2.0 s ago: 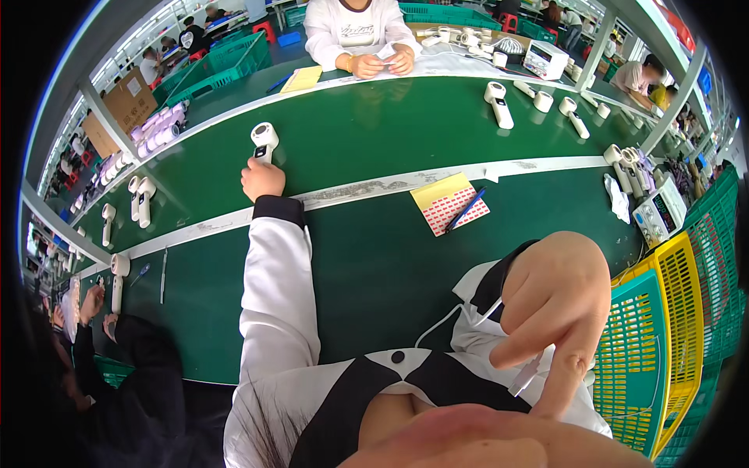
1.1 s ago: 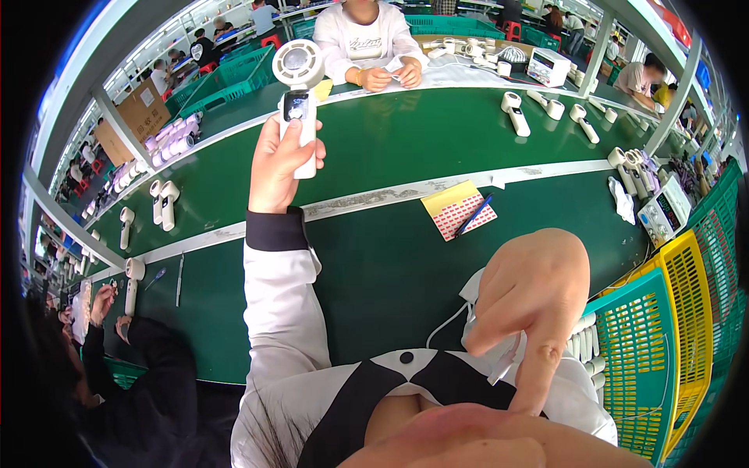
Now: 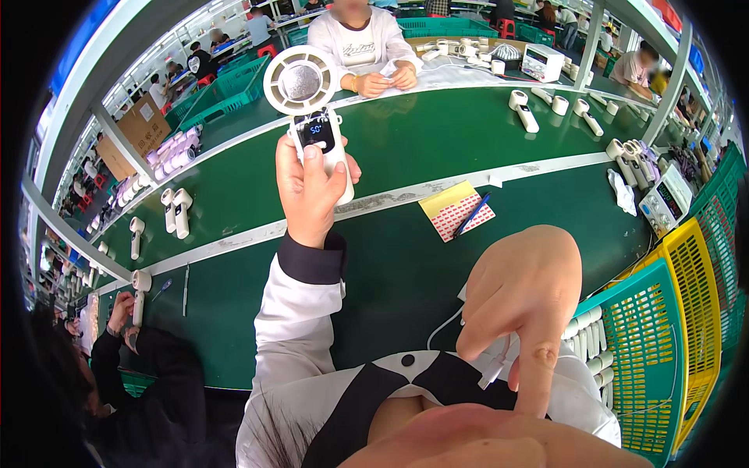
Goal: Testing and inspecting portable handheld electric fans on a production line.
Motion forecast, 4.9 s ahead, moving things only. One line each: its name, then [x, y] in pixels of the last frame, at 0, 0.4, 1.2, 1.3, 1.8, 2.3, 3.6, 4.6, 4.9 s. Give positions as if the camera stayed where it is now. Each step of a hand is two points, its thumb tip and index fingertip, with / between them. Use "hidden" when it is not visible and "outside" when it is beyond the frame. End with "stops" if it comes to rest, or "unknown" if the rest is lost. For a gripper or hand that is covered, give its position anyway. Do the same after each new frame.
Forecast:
white handheld fan: [314, 126] [319, 131] [321, 135] [319, 135] [312, 135] [320, 139] [306, 146] [291, 155] [299, 154]
white charging cable: [459, 312] [455, 313] [453, 310] [453, 310] [451, 310] [450, 310] [421, 309] [390, 310] [393, 308]
left hand: [326, 150]/[321, 129] [331, 154]/[321, 137] [336, 159]/[324, 132] [336, 159]/[324, 132] [333, 162]/[320, 131] [340, 165]/[322, 129] [322, 171]/[303, 131] [314, 189]/[297, 148] [320, 189]/[303, 149]
right hand: [508, 382]/[523, 427] [506, 385]/[519, 428] [505, 382]/[514, 425] [504, 383]/[514, 427] [504, 380]/[514, 423] [503, 382]/[514, 423] [496, 387]/[477, 424] [454, 392]/[431, 428] [455, 388]/[436, 423]

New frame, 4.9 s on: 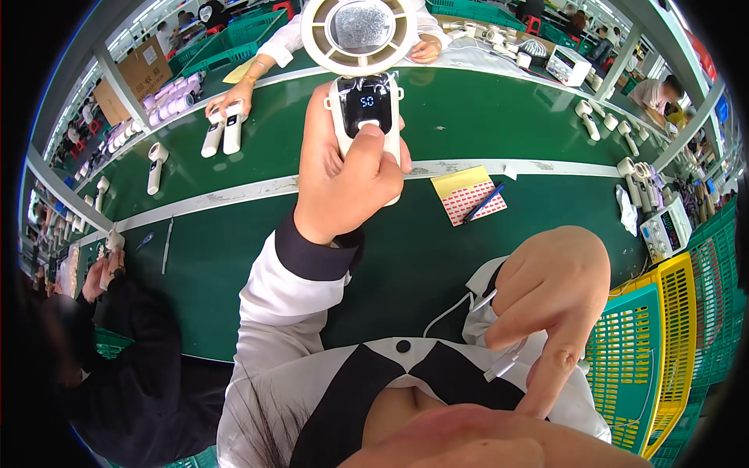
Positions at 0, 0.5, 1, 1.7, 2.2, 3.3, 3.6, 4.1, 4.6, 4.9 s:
white handheld fan: [364, 94] [358, 96] [353, 96] [356, 100] [374, 114] [448, 136] [478, 152] [500, 155] [118, 221] [104, 345]
white charging cable: [468, 296] [458, 294] [448, 292] [447, 288] [458, 266] [431, 254] [414, 268] [454, 265] [474, 258] [492, 253]
left hand: [382, 140]/[370, 89] [378, 144]/[364, 91] [375, 142]/[362, 92] [381, 143]/[367, 95] [386, 147]/[377, 99] [407, 204]/[403, 145] [435, 245]/[404, 172] [449, 217]/[442, 161] [98, 242]/[125, 149] [95, 385]/[53, 338]
right hand: [530, 386]/[518, 424] [523, 383]/[508, 420] [510, 380]/[498, 420] [512, 377]/[502, 416] [575, 232]/[473, 203] [536, 90]/[510, 49] [563, 77]/[513, 51] [611, 145]/[601, 81] [469, 78]/[460, 67] [455, 118]/[450, 108]

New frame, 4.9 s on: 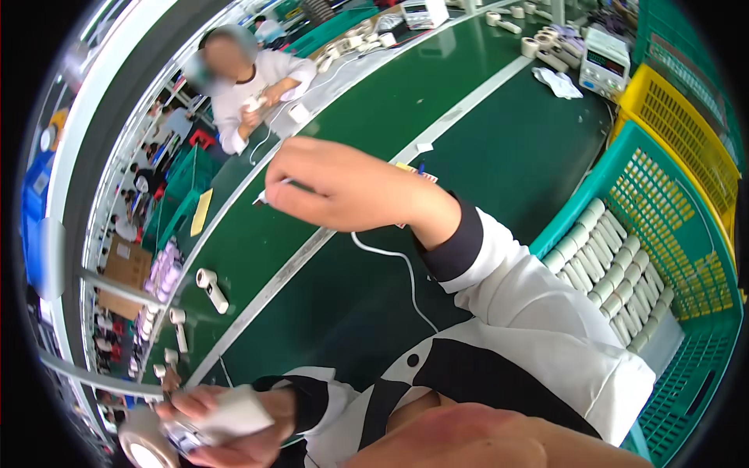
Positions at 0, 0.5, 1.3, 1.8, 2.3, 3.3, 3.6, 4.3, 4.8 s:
white handheld fan: [190, 431] [199, 402] [197, 402] [234, 278] [237, 282] [238, 261] [169, 325] [166, 331] [169, 324]
white charging cable: [384, 252] [386, 255] [375, 265] [359, 280] [326, 302] [317, 306] [349, 274] [332, 282] [330, 283]
left hand: [191, 455]/[159, 438] [240, 453]/[183, 424] [200, 421]/[170, 367] [207, 290]/[245, 277] [227, 308]/[244, 261] [240, 283]/[219, 227] [168, 325]/[154, 295] [193, 343]/[138, 310] [184, 326]/[146, 299]
right hand: [278, 201]/[278, 192] [273, 221]/[275, 211] [263, 251]/[275, 240] [261, 253]/[277, 248] [278, 291]/[307, 278] [273, 260]/[266, 261] [286, 173]/[282, 172] [272, 203]/[270, 200] [272, 208]/[270, 205]

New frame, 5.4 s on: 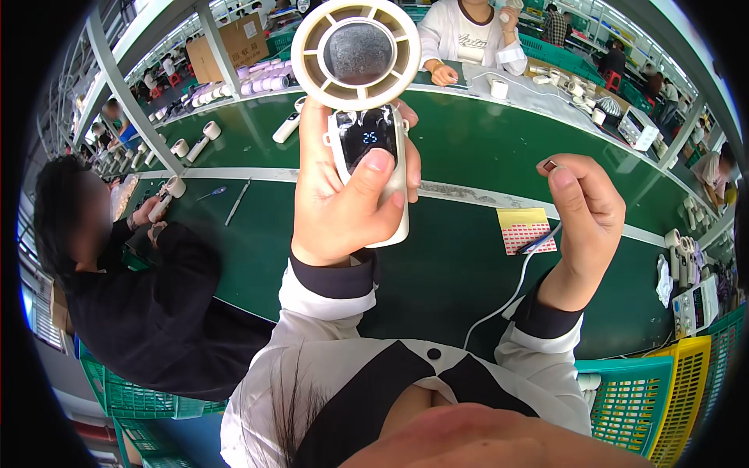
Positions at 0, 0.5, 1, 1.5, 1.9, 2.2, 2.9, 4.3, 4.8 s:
white handheld fan: [365, 123] [368, 127] [360, 126] [365, 125] [361, 124] [367, 122] [377, 124] [242, 208] [242, 209]
white charging cable: [524, 264] [522, 266] [519, 268] [519, 266] [518, 266] [516, 264] [518, 264] [541, 282] [569, 284]
left hand: [399, 151]/[356, 71] [396, 153]/[366, 69] [380, 148]/[360, 66] [374, 152]/[361, 64] [365, 155]/[353, 63] [372, 153]/[360, 65] [379, 154]/[371, 67] [240, 210]/[233, 207] [453, 178]/[453, 165]
right hand: [557, 174]/[544, 167] [549, 174]/[545, 166] [547, 178]/[545, 163] [543, 176]/[540, 166] [540, 175]/[536, 167] [538, 175]/[534, 167] [539, 180]/[535, 171] [633, 189]/[614, 157] [676, 199]/[656, 165]

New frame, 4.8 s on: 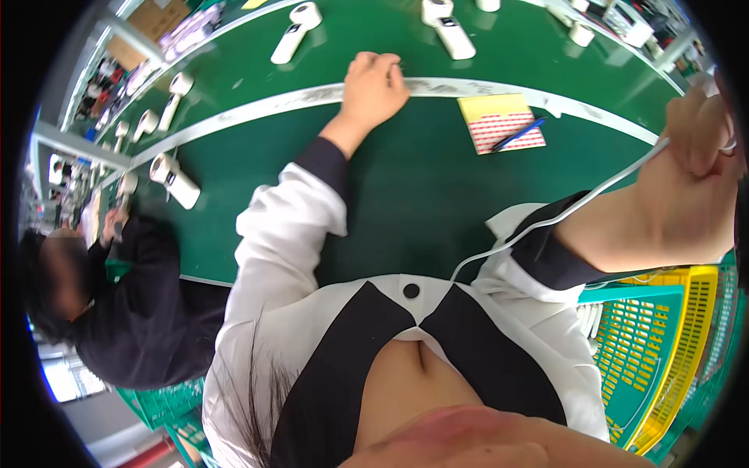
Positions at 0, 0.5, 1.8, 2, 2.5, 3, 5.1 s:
white handheld fan: [447, 26] [453, 15] [313, 158] [317, 160] [317, 164] [302, 147] [379, 194]
white charging cable: [566, 213] [611, 152] [513, 194] [512, 189] [507, 192] [512, 203] hidden
left hand: [398, 72]/[396, 57] [478, 53]/[475, 43] [347, 182]/[370, 143] [355, 187]/[375, 151] [354, 199]/[367, 151] [332, 153]/[334, 134] [377, 217]/[391, 187]

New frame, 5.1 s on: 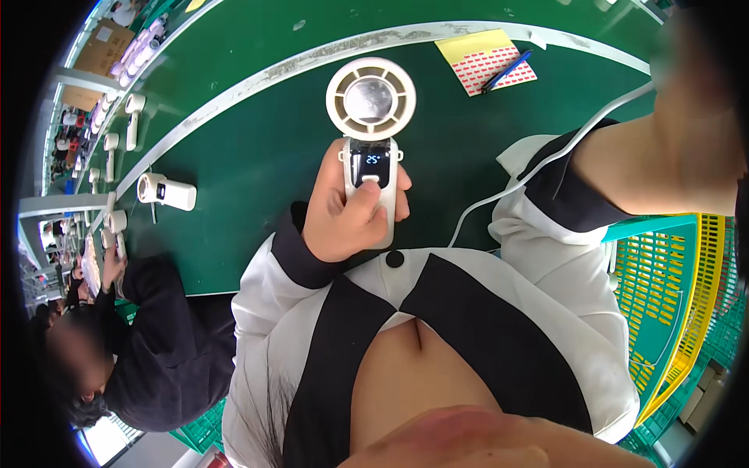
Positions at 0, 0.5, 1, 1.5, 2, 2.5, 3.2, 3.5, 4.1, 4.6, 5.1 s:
white handheld fan: [370, 150] [369, 157] [347, 145] [308, 68] [337, 5] outside [346, 12] outside [101, 114] outside outside
white charging cable: hidden hidden hidden [393, 84] [436, 107] [480, 120] [415, 193] [434, 213] [474, 117] [504, 197] [536, 230]
left hand: [373, 181]/[382, 145] [371, 193]/[376, 145] [354, 180]/[357, 132] [318, 135]/[316, 45] [349, 87]/outside [425, 93]/[401, 38] [400, 118]/[355, 39] [417, 143]/[383, 23] [97, 174]/[125, 97] outside outside

